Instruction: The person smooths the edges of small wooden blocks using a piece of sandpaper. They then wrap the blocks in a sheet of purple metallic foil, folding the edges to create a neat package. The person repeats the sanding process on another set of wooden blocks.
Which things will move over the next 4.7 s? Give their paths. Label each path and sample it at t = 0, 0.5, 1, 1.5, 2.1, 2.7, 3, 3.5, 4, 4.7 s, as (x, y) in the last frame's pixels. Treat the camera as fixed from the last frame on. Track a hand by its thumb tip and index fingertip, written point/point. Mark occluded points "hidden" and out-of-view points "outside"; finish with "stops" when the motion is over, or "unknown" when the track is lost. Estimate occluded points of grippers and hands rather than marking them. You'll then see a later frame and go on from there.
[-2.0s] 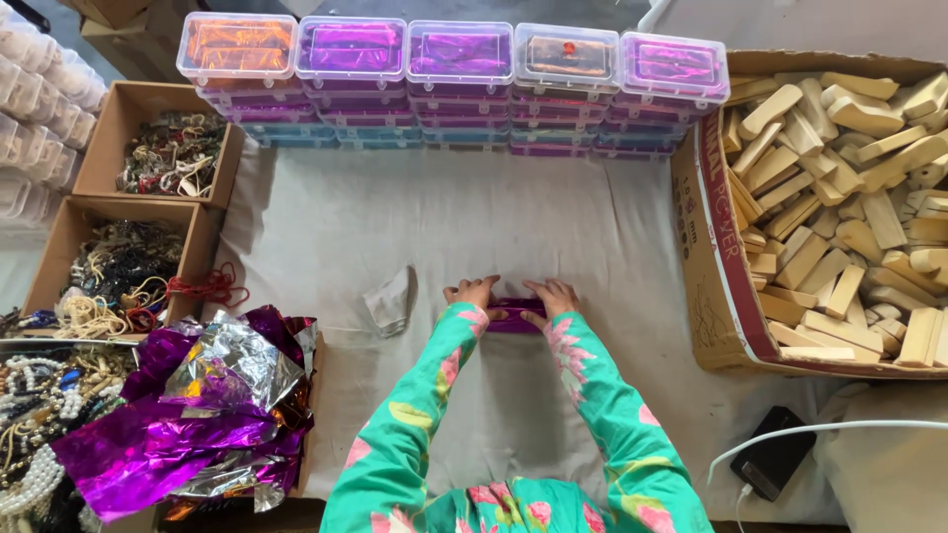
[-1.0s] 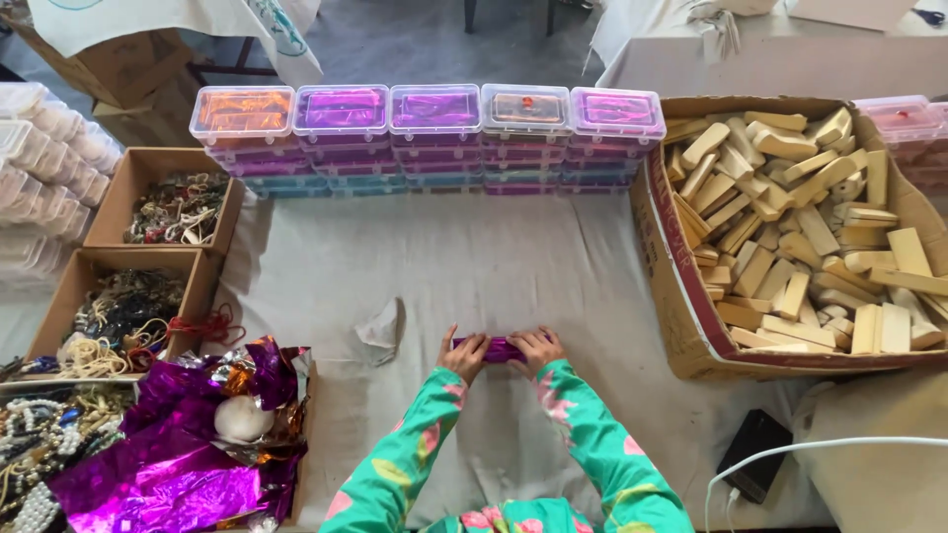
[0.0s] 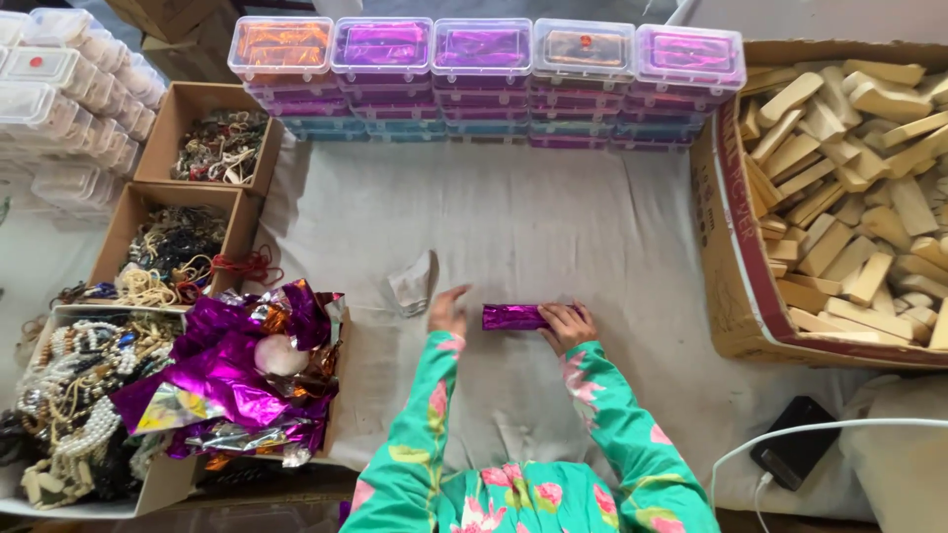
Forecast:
purple foil-wrapped package: (532, 317) (540, 319) (534, 321) (446, 234) (411, 236) (403, 226) (398, 234) stops
folded gray sandpaper: (412, 284) (412, 284) (412, 284) (412, 284) (412, 284) (412, 284) (420, 284) (545, 308) (535, 313) (540, 323)
left hand: (464, 305)/(462, 283) (513, 322)/(508, 299) (530, 325)/(535, 306) (444, 254)/(432, 239) (406, 234)/(401, 231) (398, 232)/(382, 218) (428, 284)/(416, 275) (539, 308)/(536, 299) (534, 305)/(531, 301) (539, 308)/(538, 310)
right hand: (540, 329)/(541, 306) (542, 333)/(540, 309) (548, 331)/(547, 309) (572, 338)/(583, 311) (570, 335)/(581, 309) (569, 336)/(580, 310) (567, 336)/(577, 310) (553, 305)/(559, 286) (693, 225)/(699, 215) (750, 231)/(788, 182)

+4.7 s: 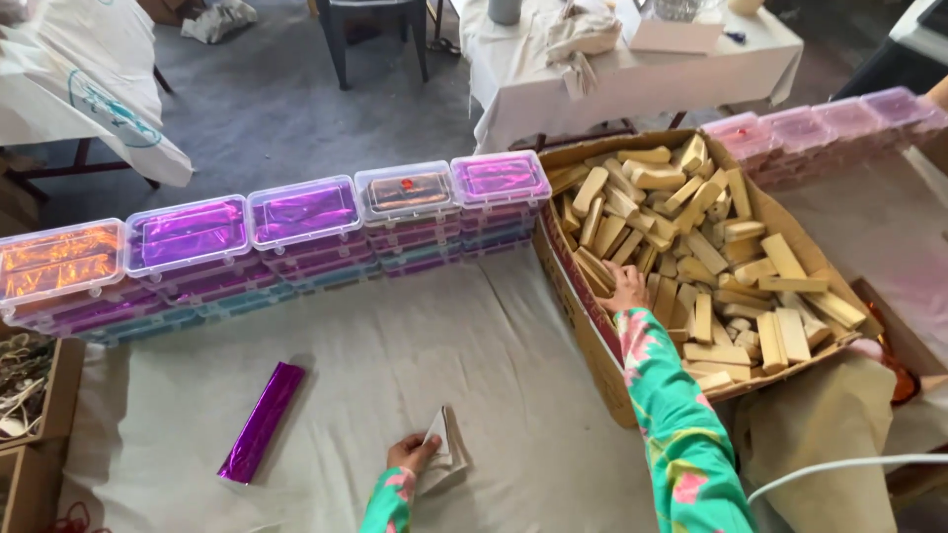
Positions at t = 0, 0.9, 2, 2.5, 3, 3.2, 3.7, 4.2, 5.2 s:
folded gray sandpaper: (443, 452) (441, 431) (424, 463) (453, 452) (496, 446) (484, 439) (460, 437) stops
small wooden block set: hidden (592, 271) (409, 415) (405, 430) (434, 455) (435, 456) (424, 467) stops
small wooden block set: hidden hidden (417, 397) (415, 427) stops
left hand: (437, 437)/(437, 438) (436, 427)/(435, 425) (412, 464)/(413, 459) (445, 471)/(438, 449) (421, 476)/(414, 456) (430, 481)/(415, 463) (422, 490)/(410, 468) (426, 489)/(412, 467) (421, 488)/(403, 469)
right hand: (595, 303)/(607, 257) (577, 274)/(594, 266) (421, 417)/(422, 398) (452, 463)/(451, 439) (500, 442)/(507, 423) (488, 436)/(501, 418) (458, 449)/(448, 438) (460, 451)/(447, 431) (454, 461)/(458, 451)

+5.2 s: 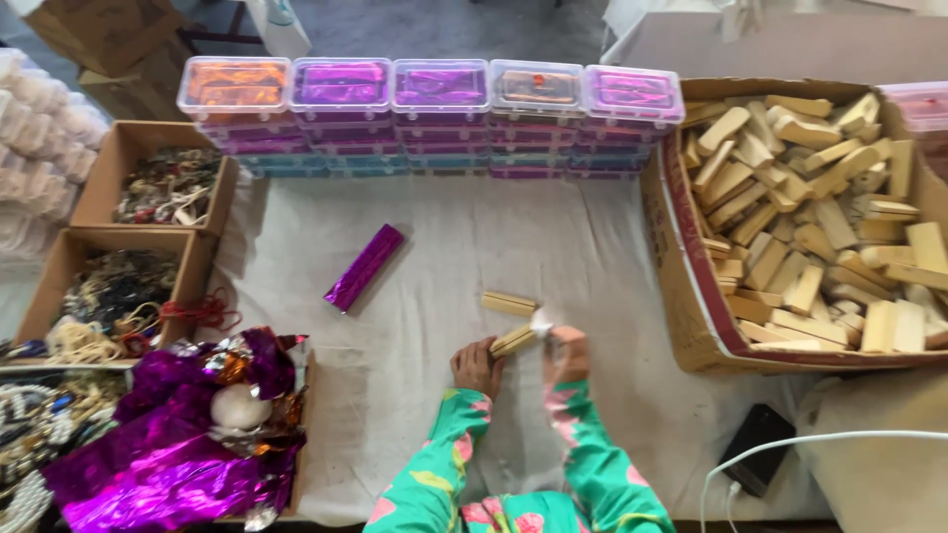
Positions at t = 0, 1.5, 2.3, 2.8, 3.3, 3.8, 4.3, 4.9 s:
folded gray sandpaper: (544, 327) (516, 326) (522, 332) (519, 342) (512, 347) (508, 349) (518, 346) (541, 336)
right hand: (544, 339)/(552, 331) (502, 357)/(500, 338) (530, 355)/(517, 325) (525, 363)/(508, 331) (518, 372)/(500, 336) (520, 372)/(501, 342) (524, 363)/(510, 343) (540, 354)/(528, 328)

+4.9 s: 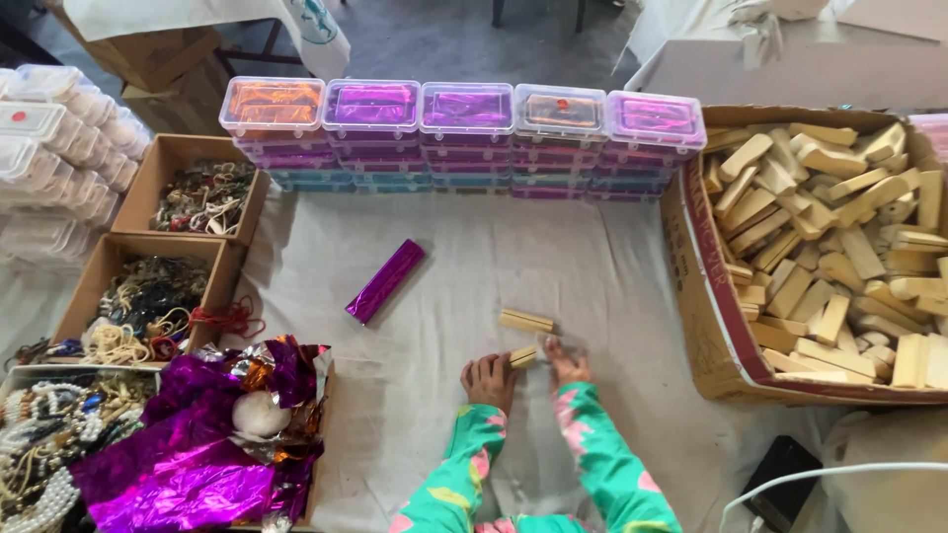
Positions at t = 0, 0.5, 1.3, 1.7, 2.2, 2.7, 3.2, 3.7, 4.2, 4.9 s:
folded gray sandpaper: (555, 349) (549, 353) (553, 344) (557, 344) (556, 347) (555, 342) (550, 350) (550, 349) (560, 346) (527, 360)
small wooden block set: (517, 360) (517, 359) (517, 357) (518, 357) (520, 359) (521, 356) (515, 360) (516, 358) (522, 356) (534, 347)
right hand: (554, 368)/(543, 341) (541, 352)/(543, 361) (552, 366)/(534, 342) (557, 365)/(543, 336) (551, 364)/(539, 340) (557, 363)/(540, 337) (550, 371)/(531, 345) (550, 373)/(533, 346) (560, 367)/(546, 340) (535, 381)/(514, 356)

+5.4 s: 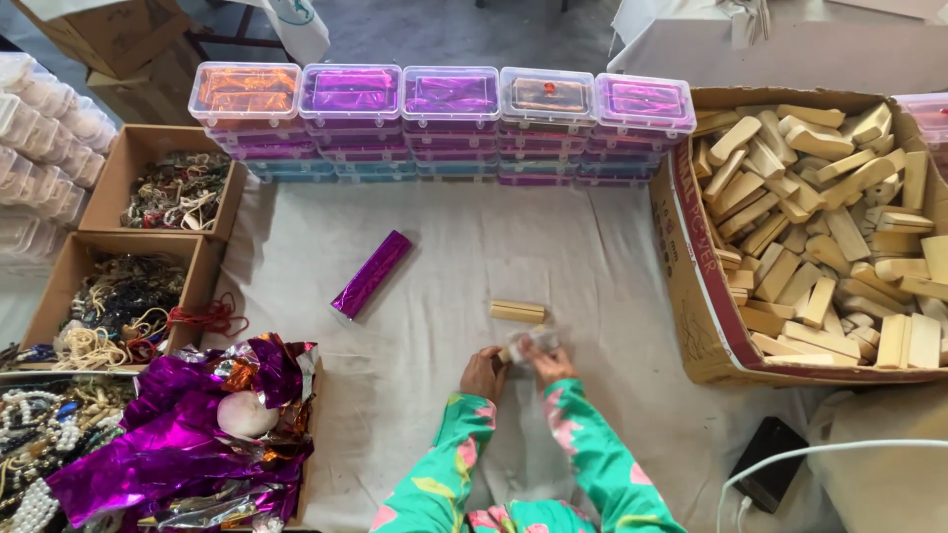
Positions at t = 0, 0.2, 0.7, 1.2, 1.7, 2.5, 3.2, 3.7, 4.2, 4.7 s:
folded gray sandpaper: (532, 345) (532, 341) (521, 344) (520, 351) (517, 355) (543, 332) (511, 351) (511, 348) (513, 348) (563, 343)
small wooden block set: (505, 355) (505, 353) (524, 340) (528, 338) (529, 338) (511, 348) (525, 336) (526, 332) (525, 332) (526, 346)
right hand: (542, 364)/(519, 343) (537, 368)/(517, 340) (529, 367)/(511, 340) (525, 372)/(506, 347) (527, 380)/(505, 349) (545, 352)/(526, 327) (517, 372)/(498, 351) (517, 367)/(498, 349) (518, 363)/(498, 346) (556, 368)/(552, 345)

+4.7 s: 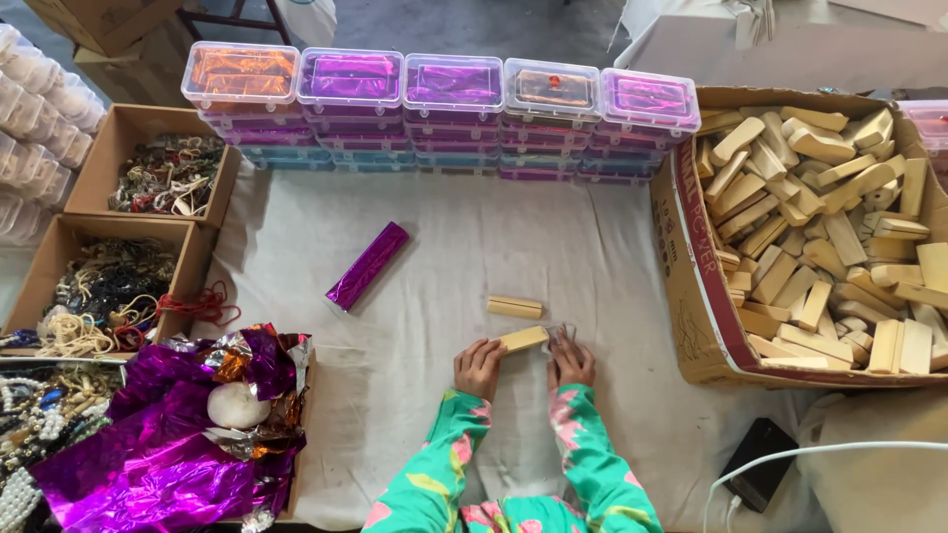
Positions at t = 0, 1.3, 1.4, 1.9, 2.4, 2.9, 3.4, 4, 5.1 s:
folded gray sandpaper: (558, 338) (529, 340) (532, 337) (529, 339) (529, 337) (519, 344) (514, 349) (509, 355) (526, 347)
right hand: (551, 361)/(548, 339) (537, 359)/(521, 335) (540, 354)/(527, 330) (534, 358)/(521, 335) (535, 356)/(519, 335) (528, 357)/(512, 337) (528, 365)/(510, 341) (524, 365)/(505, 351) (536, 355)/(520, 341)

